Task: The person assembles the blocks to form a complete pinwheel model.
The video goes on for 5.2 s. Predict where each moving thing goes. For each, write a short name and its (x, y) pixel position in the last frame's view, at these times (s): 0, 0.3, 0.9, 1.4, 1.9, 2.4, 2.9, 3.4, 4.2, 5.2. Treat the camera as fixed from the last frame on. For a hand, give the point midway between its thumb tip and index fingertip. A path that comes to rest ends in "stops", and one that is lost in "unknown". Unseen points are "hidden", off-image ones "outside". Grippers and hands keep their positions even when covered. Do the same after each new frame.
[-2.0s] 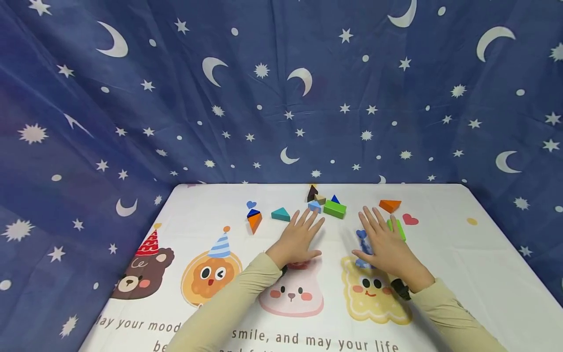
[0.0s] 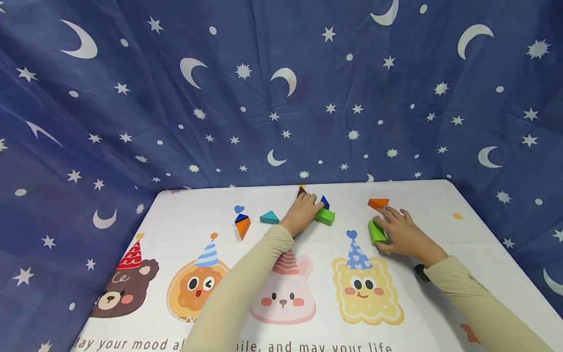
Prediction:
green rectangular block: (325, 216) (319, 227) (310, 252) (306, 262) (307, 267) (308, 268) (310, 269) (312, 269) (312, 268) (312, 281)
green rectangular block: (376, 233) (371, 236) (347, 244) (335, 245) (325, 244) (314, 245) (312, 244) (310, 243) (310, 243) (310, 253)
left hand: (318, 208) (315, 217) (306, 243) (305, 257) (304, 265) (305, 266) (303, 268) (305, 268) (306, 268) (305, 278)
right hand: (374, 231) (368, 234) (343, 241) (331, 244) (322, 243) (312, 246) (314, 244) (312, 243) (312, 245) (315, 250)

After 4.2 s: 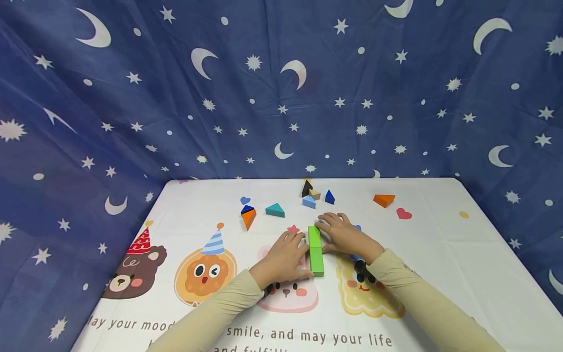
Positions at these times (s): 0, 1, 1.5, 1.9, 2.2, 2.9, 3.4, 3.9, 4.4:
green rectangular block: (317, 261) (316, 273) stops
small dark blue triangle block: (330, 198) (330, 198) (330, 198) (330, 198) (330, 197) (326, 198) (325, 199) (324, 211) (321, 226)
left hand: (310, 261) (309, 271) (314, 271) stops
right hand: (317, 238) (319, 244) (334, 213) (333, 199) (331, 198) (329, 198) (325, 200) (325, 213) (321, 227)

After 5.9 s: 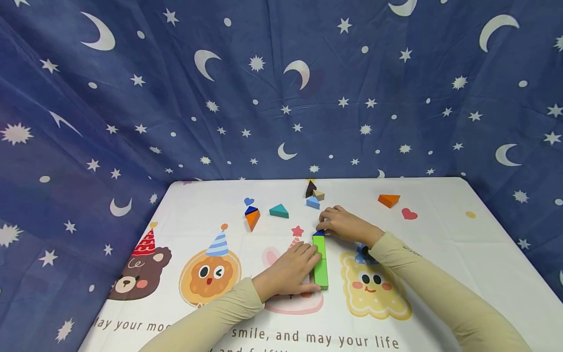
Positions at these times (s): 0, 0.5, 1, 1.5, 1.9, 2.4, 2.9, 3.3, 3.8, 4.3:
right hand: (320, 232) (322, 229) (324, 237) (316, 232) (317, 232) (316, 234) (319, 231) (357, 215) (390, 203) (390, 202)

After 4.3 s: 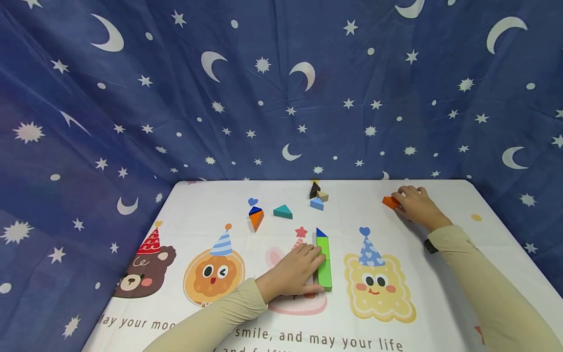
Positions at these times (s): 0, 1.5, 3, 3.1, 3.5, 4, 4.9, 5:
orange triangle block: (391, 202) (335, 228) (328, 231) stops
right hand: (394, 204) (334, 229) (328, 234) (328, 234) (328, 234) (328, 234) (336, 206) (332, 204)

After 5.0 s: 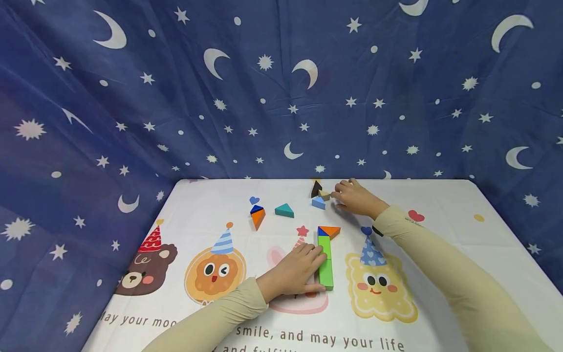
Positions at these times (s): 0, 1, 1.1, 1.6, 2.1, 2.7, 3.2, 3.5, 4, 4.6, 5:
light blue triangle block: (318, 202) (322, 211) (324, 214) (328, 220) (323, 220) (329, 217) (326, 221) stops
right hand: (333, 203) (325, 211) (326, 213) (331, 217) (326, 218) (334, 216) (330, 219) (328, 220) stops

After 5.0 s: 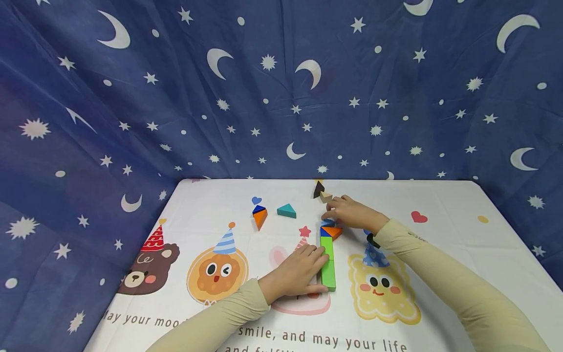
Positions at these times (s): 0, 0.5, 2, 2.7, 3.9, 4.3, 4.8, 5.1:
dark brown triangle block: (318, 189) (318, 189) (318, 189) (318, 189) (317, 189) (309, 193) (309, 197) (311, 203)
right hand: (328, 223) (327, 223) (327, 225) (328, 213) (322, 195) (316, 198) (312, 194) (314, 201)

